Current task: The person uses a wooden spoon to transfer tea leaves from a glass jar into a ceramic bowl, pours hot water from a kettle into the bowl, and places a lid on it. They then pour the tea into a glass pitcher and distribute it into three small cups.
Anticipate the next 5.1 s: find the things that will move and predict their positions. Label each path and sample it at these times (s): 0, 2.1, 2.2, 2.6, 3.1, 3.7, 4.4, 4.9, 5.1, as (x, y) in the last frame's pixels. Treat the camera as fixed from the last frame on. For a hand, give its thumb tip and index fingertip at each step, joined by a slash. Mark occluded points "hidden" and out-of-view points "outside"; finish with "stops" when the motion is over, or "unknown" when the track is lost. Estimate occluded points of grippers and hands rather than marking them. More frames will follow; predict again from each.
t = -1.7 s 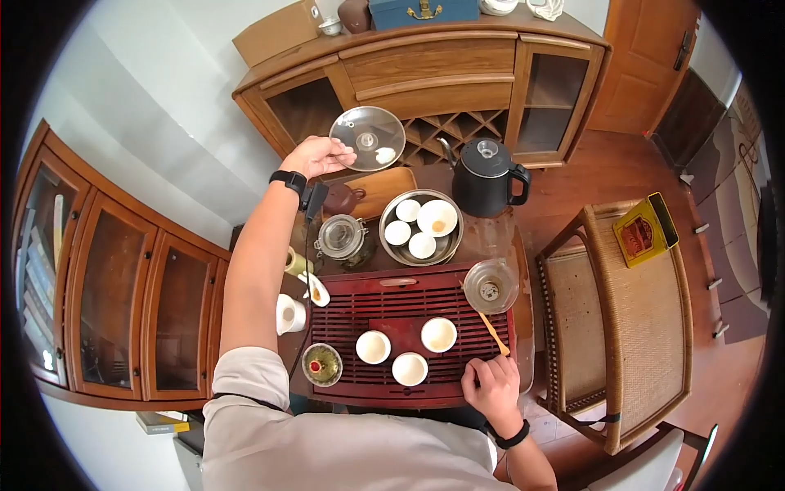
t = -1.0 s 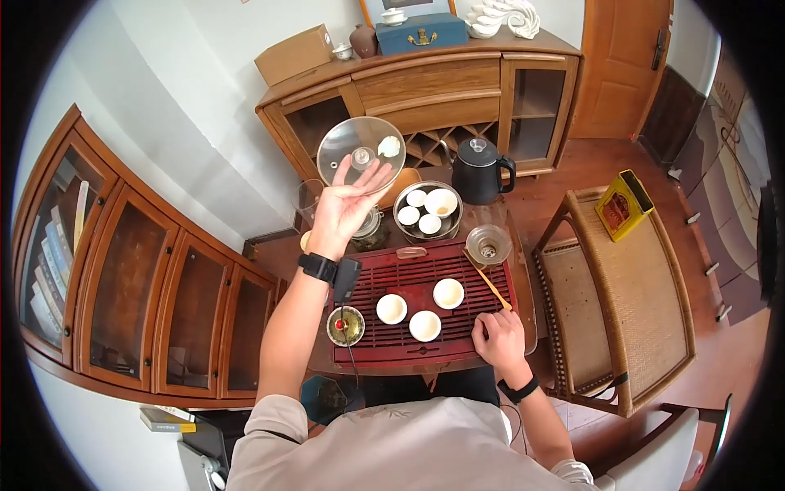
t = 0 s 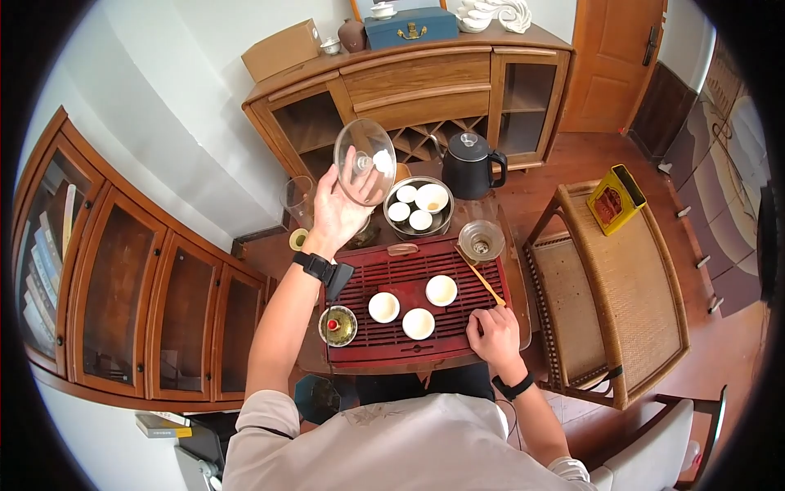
round glass pot lid: (364, 162) hidden hidden (421, 205) stops

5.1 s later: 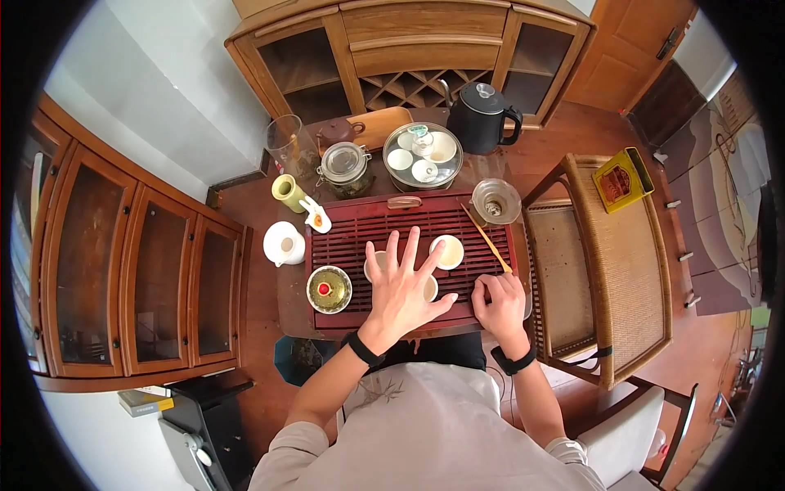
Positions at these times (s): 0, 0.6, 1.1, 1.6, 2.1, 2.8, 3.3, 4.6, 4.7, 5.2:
left hand: (450, 296)/(441, 243) (447, 301)/(439, 244) (431, 312)/(394, 245) (427, 305)/(398, 242) (423, 304)/(405, 241) (424, 312)/(385, 249) stops
right hand: (481, 282)/(482, 282) (480, 283)/(481, 282) (444, 283)/(457, 243) (419, 280)/(433, 237) (417, 287)/(431, 244) (427, 300)/(456, 249) stops

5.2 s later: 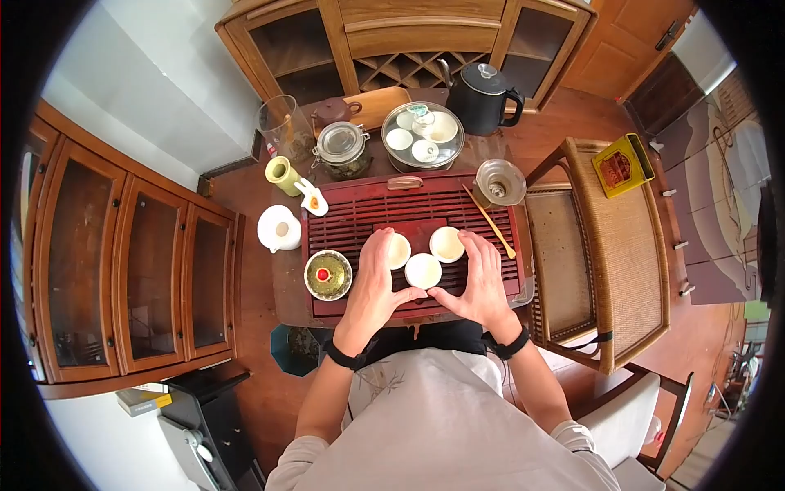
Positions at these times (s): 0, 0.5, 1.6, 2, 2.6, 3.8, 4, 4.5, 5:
left hand: (421, 294)/(391, 229) (424, 297)/(395, 231) (308, 292)/(300, 290) (354, 298)/(319, 269) (354, 291)/(323, 268) (349, 288)/(323, 271) (349, 288)/(323, 270) (354, 285)/(307, 266) (355, 289)/(295, 266)
right hand: (431, 291)/(463, 233) (430, 289)/(463, 232) (430, 290)/(460, 233) (429, 289)/(459, 234) (429, 288)/(460, 232) (432, 287)/(461, 238) (433, 294)/(457, 252) (345, 298)/(344, 264) (326, 290)/(323, 268)

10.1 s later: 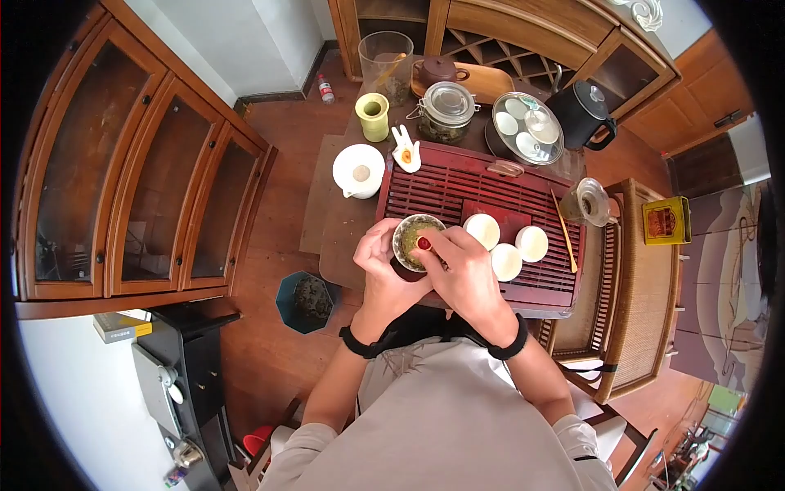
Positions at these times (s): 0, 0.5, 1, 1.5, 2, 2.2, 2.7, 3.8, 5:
green gaiwan lid with red knob: (422, 243) (418, 241) (424, 242) (436, 228) (449, 217) (447, 223) (420, 241) stops
left hand: (444, 262)/(386, 229) (443, 264)/(385, 231) (442, 261)/(386, 230) (440, 261)/(385, 230) (440, 265)/(386, 230) (442, 265)/(387, 230) (443, 266)/(388, 232) (442, 269)/(397, 233) (434, 270)/(431, 239)
right hand: (420, 254)/(425, 235) (417, 251)/(421, 234) (422, 251)/(427, 232) (445, 231)/(446, 218) (463, 224)/(451, 215) (461, 224)/(459, 208) (422, 251)/(425, 232) (429, 263)/(445, 223) (554, 289)/(568, 274)

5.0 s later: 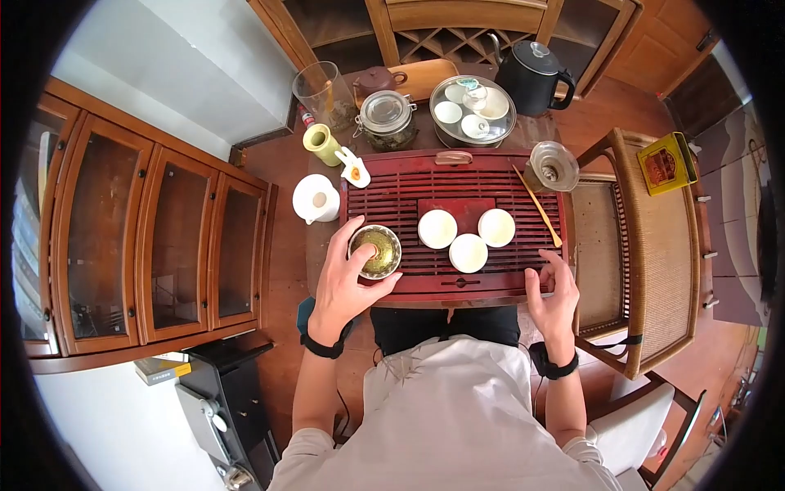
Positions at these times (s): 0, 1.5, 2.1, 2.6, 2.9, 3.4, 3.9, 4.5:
patterned ceramic gaiwan bowl: (374, 252) (374, 251) (383, 247) (399, 239) (403, 238) (410, 236) (406, 237) (391, 248)
green gaiwan lid with red knob: (374, 250) (374, 251) (382, 246) (398, 238) (403, 236) (412, 233) (406, 235) (390, 247)
left hand: (393, 275)/(373, 247) (391, 265)/(372, 250) (397, 264)/(380, 246) (414, 258)/(399, 237) (418, 255)/(405, 233) (424, 254)/(418, 227) (422, 254)/(407, 233) (406, 262)/(389, 246)

